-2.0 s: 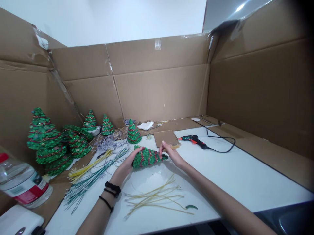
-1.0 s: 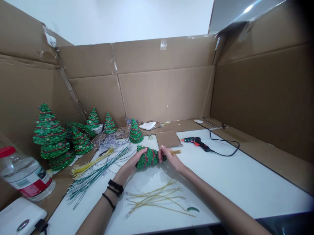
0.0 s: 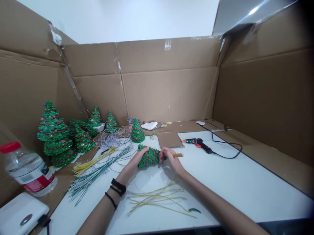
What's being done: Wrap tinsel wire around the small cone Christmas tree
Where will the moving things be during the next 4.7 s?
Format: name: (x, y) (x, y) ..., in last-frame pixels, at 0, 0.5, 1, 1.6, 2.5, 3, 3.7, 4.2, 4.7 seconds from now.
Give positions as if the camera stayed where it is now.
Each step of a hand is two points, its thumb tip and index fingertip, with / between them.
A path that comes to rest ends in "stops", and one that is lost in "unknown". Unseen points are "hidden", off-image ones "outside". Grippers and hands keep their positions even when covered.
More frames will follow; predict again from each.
wooden-handled craft tool: (178, 155) (178, 154) (177, 157) (176, 159) (179, 153) (175, 157) (173, 159) (171, 159) (174, 154)
right hand: (164, 151)/(162, 159) (164, 153)/(164, 160) (163, 155)/(163, 162) (163, 156)/(163, 162) (165, 152)/(165, 158) (163, 154)/(162, 161) (162, 155)/(162, 159) (160, 154)/(162, 160) (163, 152)/(166, 152)

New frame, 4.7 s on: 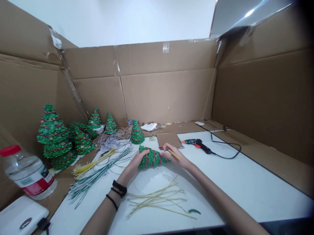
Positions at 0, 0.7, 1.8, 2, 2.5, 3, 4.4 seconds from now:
small green cone Christmas tree: (152, 158) (153, 160) (153, 157) (152, 154) (156, 148) stops
wooden-handled craft tool: (174, 155) (167, 162) (169, 161) (168, 159) (171, 155) (171, 157) (195, 144)
gold tinsel wire: hidden hidden hidden hidden hidden (163, 185) (172, 146)
left hand: (150, 150)/(151, 151) (153, 156)/(155, 154) (150, 150)/(150, 153) (147, 148)/(143, 152) (150, 154)/(151, 154) (167, 179)/(166, 180) (159, 158)/(160, 165)
right hand: (162, 153)/(165, 153) (158, 166)/(164, 156) (159, 166)/(165, 156) (158, 162)/(165, 155) (162, 152)/(169, 151) (162, 153)/(169, 153) (184, 134)/(182, 140)

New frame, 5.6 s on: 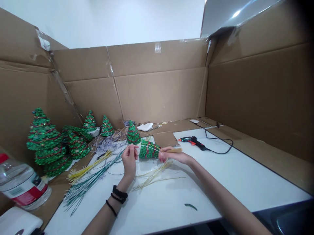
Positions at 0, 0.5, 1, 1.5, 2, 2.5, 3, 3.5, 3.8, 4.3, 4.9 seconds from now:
wooden-handled craft tool: (175, 150) (189, 144) (170, 153) (168, 157) (168, 154) (167, 154) (166, 154) (187, 138) (188, 139) (172, 151) (163, 159)
gold tinsel wire: (149, 147) (137, 160) (149, 179) (150, 177) (151, 174) (154, 171) (152, 167) (167, 149) (167, 148) (162, 151) (154, 155)
left hand: (133, 144)/(138, 148) (133, 145)/(131, 153) (157, 160)/(153, 162) (156, 157)/(155, 161) (159, 159)/(158, 162) (160, 158)/(158, 162) (157, 154)/(157, 156) (160, 159)/(160, 163) (159, 158)/(159, 162) (157, 158)/(157, 161) (153, 154)/(153, 159)
right hand: (161, 153)/(162, 160) (173, 135)/(169, 145) (158, 147)/(155, 152) (156, 154)/(161, 160) (157, 152)/(163, 159) (155, 152)/(162, 159) (155, 151)/(151, 155) (176, 134)/(173, 129) (178, 134)/(176, 129) (169, 141)/(166, 133) (156, 152)/(157, 156)

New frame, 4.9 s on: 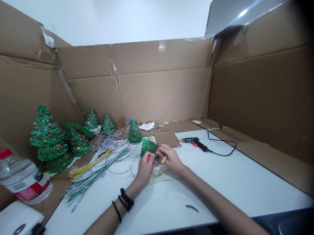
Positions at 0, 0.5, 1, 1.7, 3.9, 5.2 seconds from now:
small green cone Christmas tree: (151, 148) (151, 148) (150, 150) (152, 153) (154, 154) (155, 154)
left hand: (155, 154)/(155, 158) (152, 152)/(154, 162) (144, 148)/(145, 150) (156, 159)/(157, 153) (145, 156)/(150, 156) (150, 156)/(154, 158)
right hand: (157, 152)/(158, 156) (156, 152)/(156, 156) (157, 150)/(157, 152) (160, 150)/(161, 153) (159, 151)/(163, 154) (161, 153)/(167, 158)

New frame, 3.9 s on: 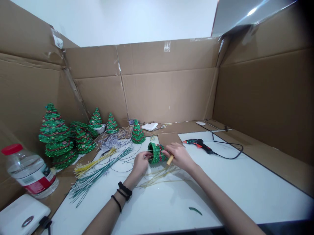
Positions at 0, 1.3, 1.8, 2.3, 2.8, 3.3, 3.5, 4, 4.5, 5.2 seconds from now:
wooden-handled craft tool: (170, 159) (173, 162) (173, 163) (176, 156) (171, 161) (167, 164) (167, 163) (164, 163) (180, 149) (200, 143)
left hand: (148, 156)/(153, 156) (153, 156)/(157, 158) (153, 157)/(157, 158) (149, 155)/(153, 159) (152, 155)/(157, 158) stops
right hand: (163, 151)/(167, 154) (164, 153)/(170, 159) (165, 150)/(161, 149) (165, 154)/(176, 159) (161, 156)/(169, 162) (159, 156)/(164, 161) (160, 154)/(164, 160) (161, 153)/(163, 158) (172, 143)/(174, 147) (199, 143)/(205, 143)

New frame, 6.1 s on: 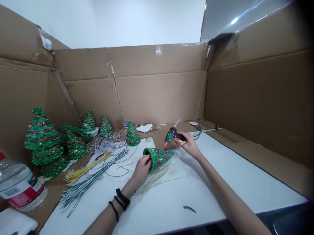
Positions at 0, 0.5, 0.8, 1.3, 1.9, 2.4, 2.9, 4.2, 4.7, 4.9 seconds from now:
wooden-handled craft tool: (183, 142) (178, 147) (177, 148) (178, 146) (179, 147) (195, 142) (190, 143) (168, 157) stops
hot glue gun: (173, 134) (165, 140) (165, 140) (166, 140) (166, 140) (195, 138) (192, 141) stops
right hand: (176, 140)/(177, 134) (169, 146)/(168, 139) (169, 147)/(168, 140) (170, 145)/(168, 139) (171, 145)/(169, 139) (193, 141)/(197, 140) (189, 141)/(194, 141) (158, 158)/(153, 150) stops

